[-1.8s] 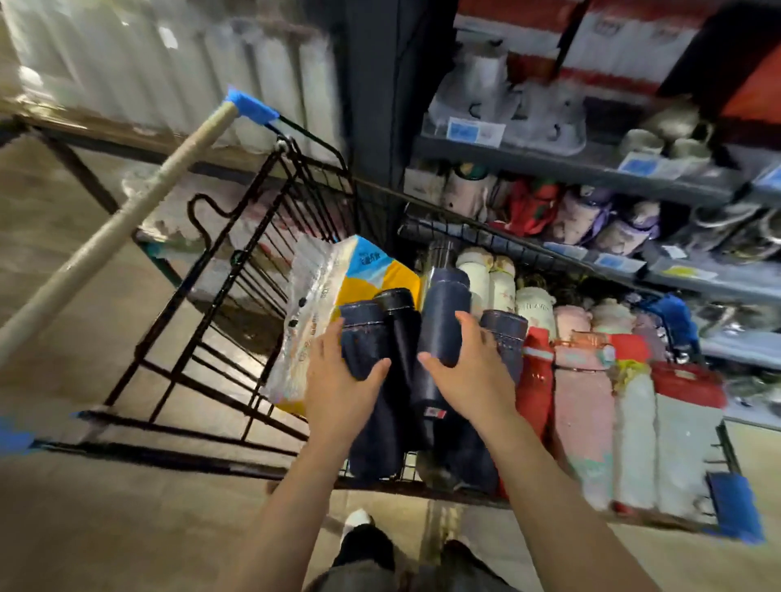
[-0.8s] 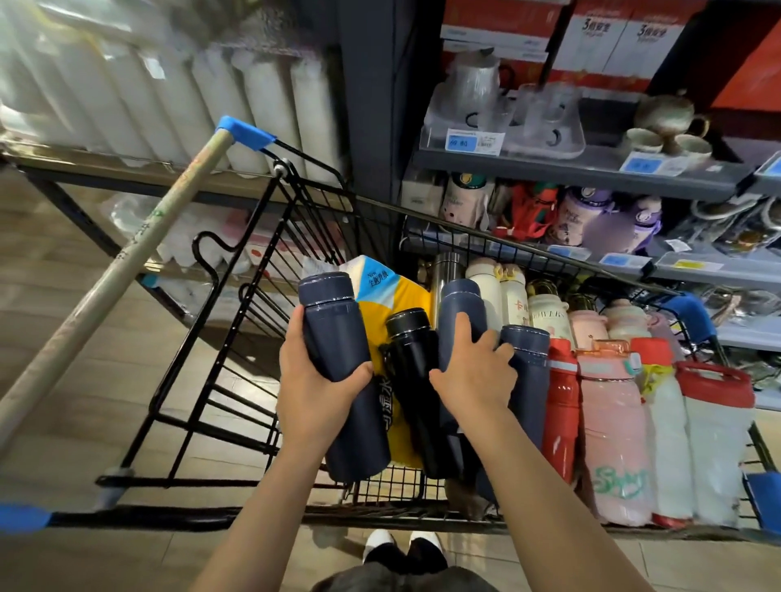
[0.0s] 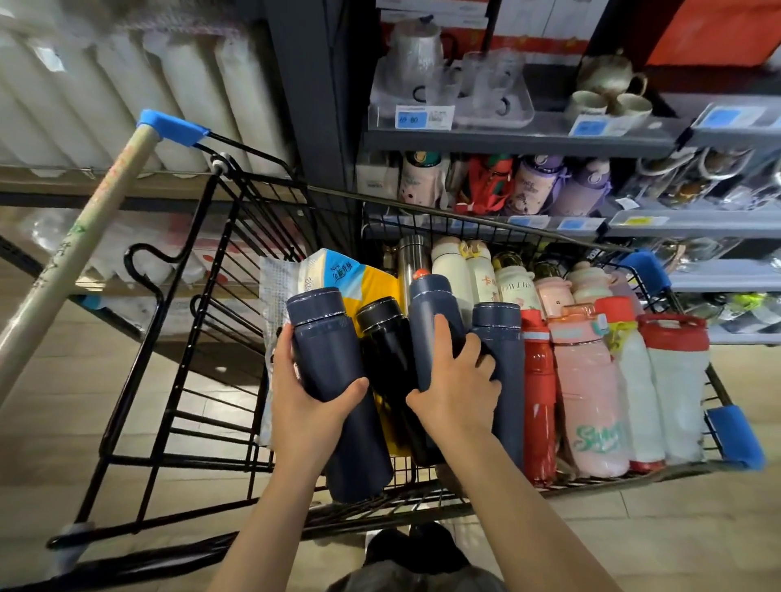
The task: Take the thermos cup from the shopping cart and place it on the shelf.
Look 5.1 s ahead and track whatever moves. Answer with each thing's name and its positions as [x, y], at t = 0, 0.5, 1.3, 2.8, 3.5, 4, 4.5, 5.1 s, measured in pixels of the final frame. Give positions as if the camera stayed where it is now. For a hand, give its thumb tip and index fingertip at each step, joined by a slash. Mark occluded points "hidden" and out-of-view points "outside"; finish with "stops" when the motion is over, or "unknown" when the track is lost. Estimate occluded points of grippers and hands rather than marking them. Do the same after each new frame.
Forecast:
navy blue thermos: [340, 393] [378, 370] outside hidden outside outside outside outside
navy blue thermos: [439, 345] [499, 315] outside hidden outside outside outside outside
left hand: [367, 384]/[293, 320] [407, 365]/[331, 294] outside unknown
right hand: [412, 385]/[445, 311] [466, 350]/[538, 272] outside unknown

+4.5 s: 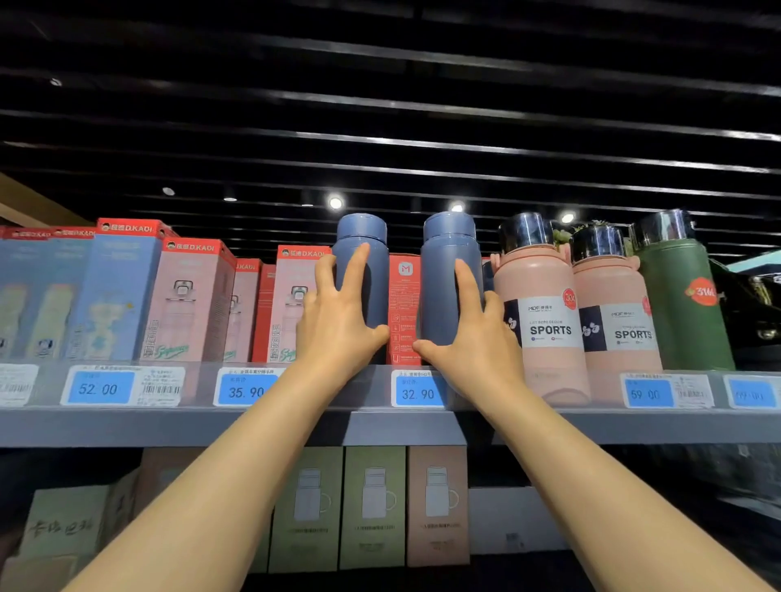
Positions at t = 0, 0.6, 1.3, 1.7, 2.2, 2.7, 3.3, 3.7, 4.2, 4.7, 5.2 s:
left hand: [384, 324]/[361, 242] [382, 324]/[363, 250] [177, 392]/[182, 371] unknown
right hand: [416, 341]/[461, 256] [410, 342]/[464, 261] [202, 459]/[214, 411] unknown

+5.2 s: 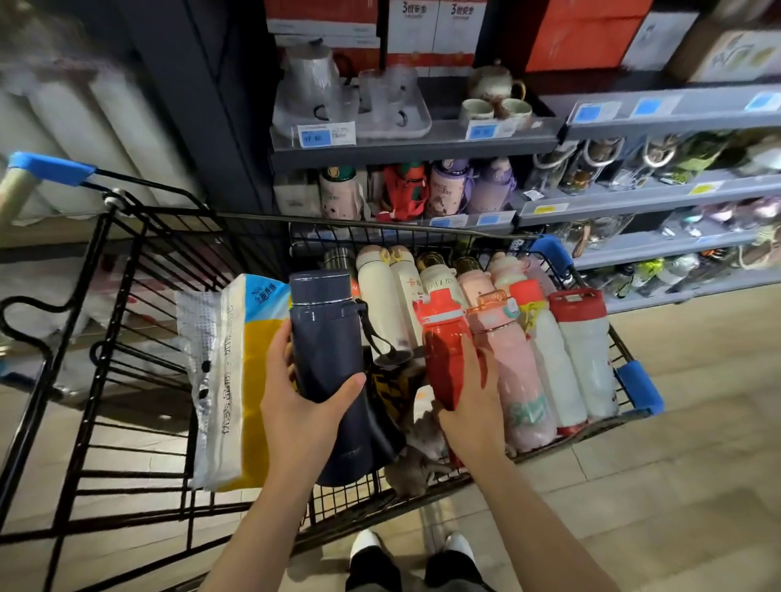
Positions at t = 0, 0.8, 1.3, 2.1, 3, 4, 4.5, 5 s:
navy blue thermos: [332, 376] [329, 405] [318, 379] [681, 299] outside outside outside outside
red sports bottle: [449, 366] [495, 349] [472, 317] [756, 270] outside outside outside outside
left hand: [364, 379]/[294, 317] [367, 396]/[275, 362] [365, 378]/[263, 337] [724, 300]/[681, 242] outside outside outside outside
right hand: [443, 409]/[465, 335] [478, 374]/[519, 298] [453, 348]/[498, 266] [735, 301]/outside outside outside outside outside

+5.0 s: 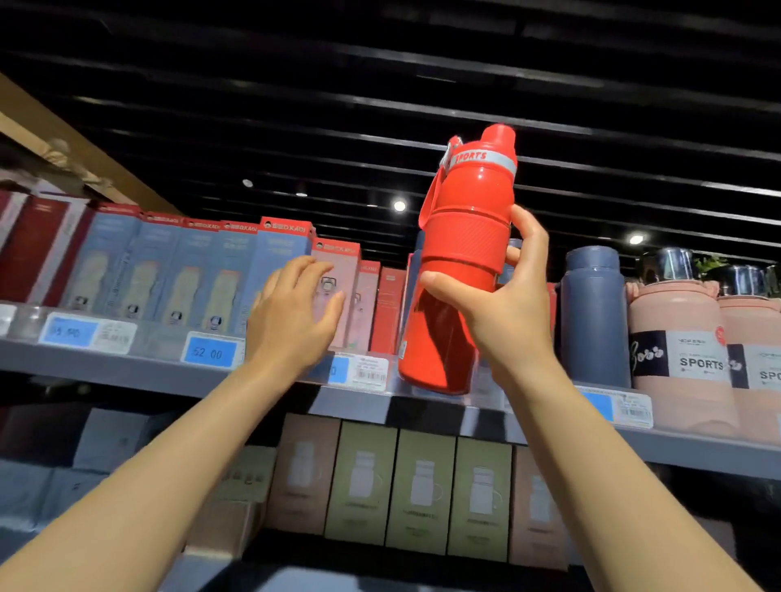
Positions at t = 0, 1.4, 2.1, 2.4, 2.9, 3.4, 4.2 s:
red sports bottle: [461, 259] [280, 269] stops
left hand: [339, 288]/[328, 263] [185, 339]/[199, 317] outside/[24, 328] outside unknown
right hand: [421, 277]/[506, 204] [237, 296]/[286, 235] [6, 377]/[54, 332] outside unknown

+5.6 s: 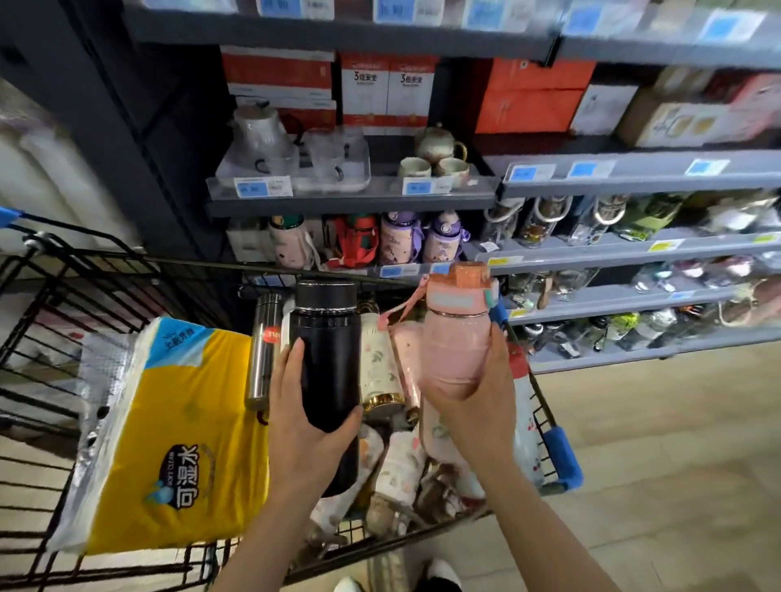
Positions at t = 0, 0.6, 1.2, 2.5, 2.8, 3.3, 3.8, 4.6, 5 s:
black thermos: [326, 385] outside outside outside outside outside outside outside outside
pink bottle with orange cap: [455, 364] outside outside outside outside outside outside outside outside
left hand: [361, 408]/[301, 339] outside outside outside outside outside outside outside outside
right hand: [418, 384]/[491, 321] outside outside outside outside outside outside outside outside

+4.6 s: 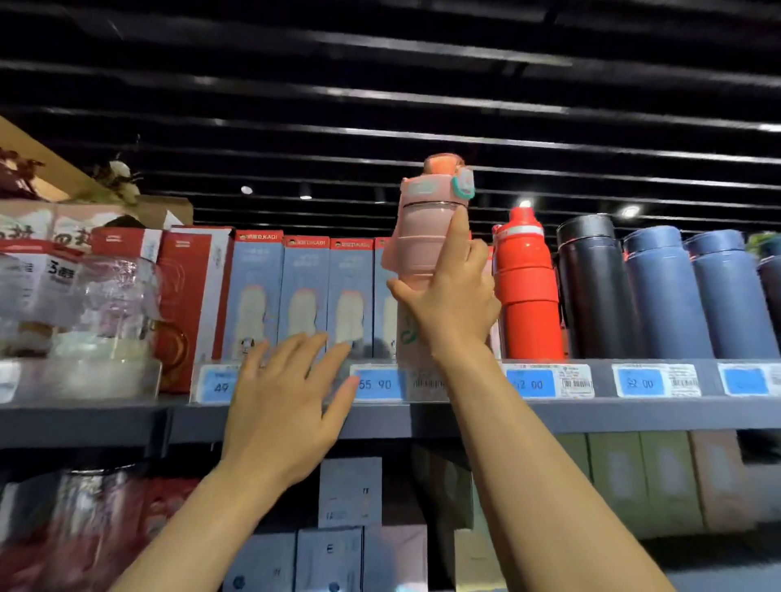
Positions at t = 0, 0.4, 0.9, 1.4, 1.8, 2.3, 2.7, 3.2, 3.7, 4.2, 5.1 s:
pink bottle with orange cap: [431, 269] [437, 288] [441, 288] [447, 293] [448, 292] [448, 292] [448, 292] hidden hidden hidden hidden
left hand: [347, 377]/[336, 355] [346, 381]/[333, 362] [344, 381]/[333, 362] [374, 400]/[334, 366] [371, 402]/[339, 356] [402, 563]/[374, 478] unknown
right hand: [390, 278]/[462, 206] [403, 310]/[460, 244] [404, 313]/[461, 243] [404, 318]/[460, 244] [414, 328]/[453, 263] [462, 588]/[467, 477] unknown

